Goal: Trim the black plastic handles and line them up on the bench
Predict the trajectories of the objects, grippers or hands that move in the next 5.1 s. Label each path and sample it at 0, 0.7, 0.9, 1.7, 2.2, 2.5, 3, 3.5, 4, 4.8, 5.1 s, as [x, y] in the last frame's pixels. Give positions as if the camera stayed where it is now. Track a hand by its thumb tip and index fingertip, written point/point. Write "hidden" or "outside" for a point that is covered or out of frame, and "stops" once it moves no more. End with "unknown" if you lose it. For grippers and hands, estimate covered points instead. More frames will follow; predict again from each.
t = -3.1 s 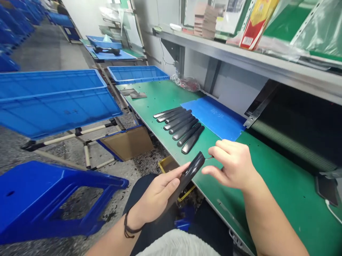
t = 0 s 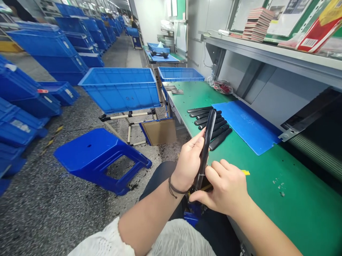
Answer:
black plastic handle: [196, 148] [185, 140] [188, 144] [217, 144] [200, 161] [197, 171] [201, 173] [207, 174] [205, 196] stops
yellow trimming knife: [226, 174] [227, 169] [220, 168] [245, 164] [230, 185] [235, 186] [235, 181] [245, 179] [246, 177] [247, 170] [246, 171]
right hand: [188, 195]/[210, 183] [208, 168]/[205, 161] [205, 171]/[205, 166] [225, 162]/[229, 166] [210, 189]/[217, 189] [213, 189]/[215, 186] [200, 200]/[220, 193] [206, 193]/[219, 181] [227, 167]/[225, 171] [216, 175]/[231, 179] [212, 172]/[226, 177]

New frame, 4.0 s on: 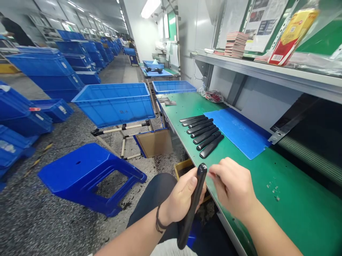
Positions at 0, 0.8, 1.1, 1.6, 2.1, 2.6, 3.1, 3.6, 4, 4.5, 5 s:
black plastic handle: [193, 205] [194, 203] [194, 202] [190, 188] [189, 180] [180, 167] [174, 161] [164, 160] [168, 161] [181, 173] [178, 179]
yellow trimming knife: [231, 181] [232, 173] [232, 175] [219, 179] [216, 181] [209, 186] [211, 187] [220, 184] [206, 181] [207, 190] [213, 188]
left hand: [196, 174]/[205, 184] [196, 175]/[201, 193] [198, 170]/[201, 187] [191, 153]/[195, 170] [186, 144]/[192, 163] [173, 131]/[182, 147] [160, 136]/[169, 143] [147, 141]/[157, 145] [152, 143]/[160, 149] [187, 173]/[189, 174] [188, 173]/[178, 180]
right hand: [212, 173]/[212, 177] [200, 181]/[218, 185] [198, 179]/[214, 183] [186, 193]/[203, 187] [186, 191]/[201, 190] [171, 224]/[195, 200] [177, 198]/[197, 198] [214, 182]/[195, 168] [188, 190]/[189, 179] [192, 190]/[198, 194] [179, 214]/[200, 197]

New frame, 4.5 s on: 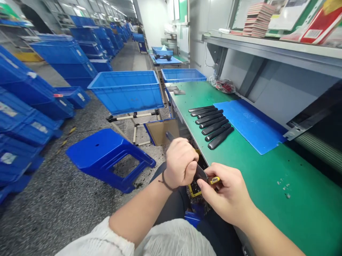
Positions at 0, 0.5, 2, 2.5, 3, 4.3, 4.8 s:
black plastic handle: [190, 162] [187, 168] [195, 161] [204, 166] [203, 159] [223, 141] [222, 141]
yellow trimming knife: [216, 181] [222, 180] [235, 169] [241, 168] [231, 163] hidden hidden
left hand: [196, 163]/[198, 165] [197, 163]/[186, 169] [199, 148]/[189, 161] [205, 154]/[196, 167] [201, 147]/[197, 163] [225, 145]/[223, 138] unknown
right hand: [201, 180]/[207, 184] [188, 201]/[208, 187] [217, 166]/[215, 163] [206, 168]/[225, 175] [216, 163]/[218, 161] outside outside

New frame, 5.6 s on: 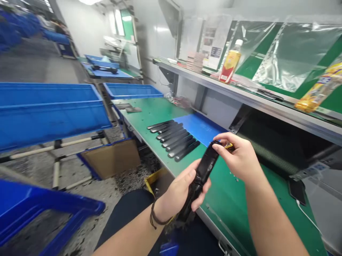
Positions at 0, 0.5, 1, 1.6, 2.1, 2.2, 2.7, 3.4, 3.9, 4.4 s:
black plastic handle: [199, 180] [175, 179] [150, 167] [156, 166] [166, 174] [168, 176] [175, 183] [174, 186] [174, 178] [169, 169]
yellow trimming knife: [229, 146] [200, 165] [181, 187] [178, 180] [179, 171] [184, 172] [212, 157] [209, 158] [201, 163] [191, 169]
left hand: [196, 166]/[212, 161] [170, 165]/[184, 161] [140, 154]/[151, 155] [151, 162]/[162, 152] unknown
right hand: [214, 146]/[214, 144] [185, 160]/[185, 167] [159, 197]/[166, 199] [167, 178]/[164, 182] [172, 177]/[171, 176] [175, 180]/[175, 175] [193, 160]/[194, 160] [184, 165]/[198, 165] [175, 172]/[188, 169] [163, 184]/[179, 178]

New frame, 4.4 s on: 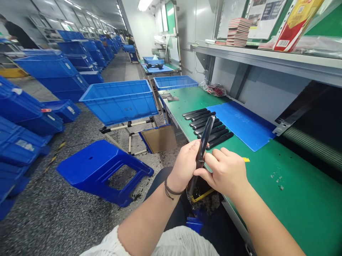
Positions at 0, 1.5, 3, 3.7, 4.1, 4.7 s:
black plastic handle: [201, 155] [166, 141] [188, 175] [190, 191] [194, 191] [194, 190]
yellow trimming knife: [226, 161] [213, 166] [221, 173] [232, 163] [231, 163] [229, 161]
left hand: [202, 139]/[208, 147] [163, 136]/[169, 137] [185, 163]/[186, 177] [191, 161]/[196, 181] [196, 161]/[200, 180] [197, 160]/[201, 180]
right hand: [195, 168]/[211, 166] [206, 172]/[195, 152] [184, 185]/[203, 182] [201, 170]/[214, 167] [198, 168]/[215, 172] [198, 170]/[212, 168]

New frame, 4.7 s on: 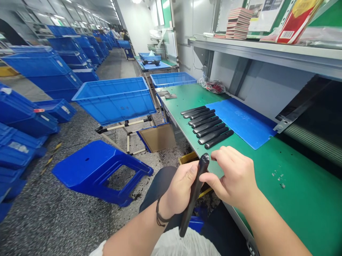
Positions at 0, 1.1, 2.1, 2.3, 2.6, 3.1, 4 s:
black plastic handle: [194, 194] [188, 183] [173, 154] [174, 154] [171, 151] [177, 166] [188, 180]
yellow trimming knife: [231, 162] [219, 170] [205, 176] [208, 177] [219, 165] [219, 172] [216, 174]
left hand: [197, 162]/[201, 182] [189, 145]/[193, 165] [165, 121]/[173, 135] [164, 126]/[171, 135] [161, 126]/[171, 132] [165, 160]/[177, 173] [178, 174]/[187, 185]
right hand: [198, 173]/[213, 169] [184, 186]/[201, 176] [171, 199]/[193, 190] [172, 193]/[193, 191] [197, 172]/[198, 166] [197, 176]/[202, 175] [191, 190]/[198, 197]

